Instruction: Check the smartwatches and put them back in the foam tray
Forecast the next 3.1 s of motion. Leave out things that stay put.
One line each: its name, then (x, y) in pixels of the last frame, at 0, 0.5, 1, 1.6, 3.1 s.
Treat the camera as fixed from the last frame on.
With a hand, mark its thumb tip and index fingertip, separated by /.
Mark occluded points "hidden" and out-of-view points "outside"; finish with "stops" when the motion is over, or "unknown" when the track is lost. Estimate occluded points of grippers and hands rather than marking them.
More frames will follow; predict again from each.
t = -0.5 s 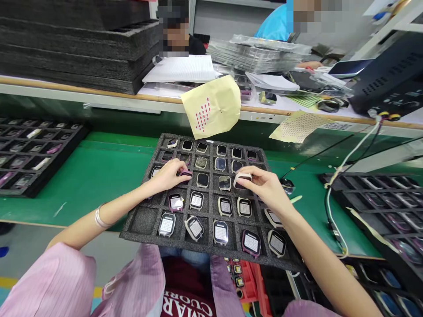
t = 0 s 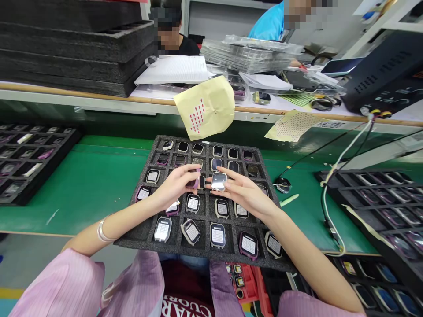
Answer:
white-cased smartwatch: (219, 180) (222, 188) stops
left hand: (202, 172)/(204, 166) (201, 189)/(204, 170) (197, 187)/(203, 170) (200, 188)/(204, 169) (195, 181)/(201, 173)
right hand: (222, 181)/(214, 167) (227, 191)/(217, 175) (226, 192)/(216, 177) (223, 192)/(215, 176) (224, 186)/(214, 172)

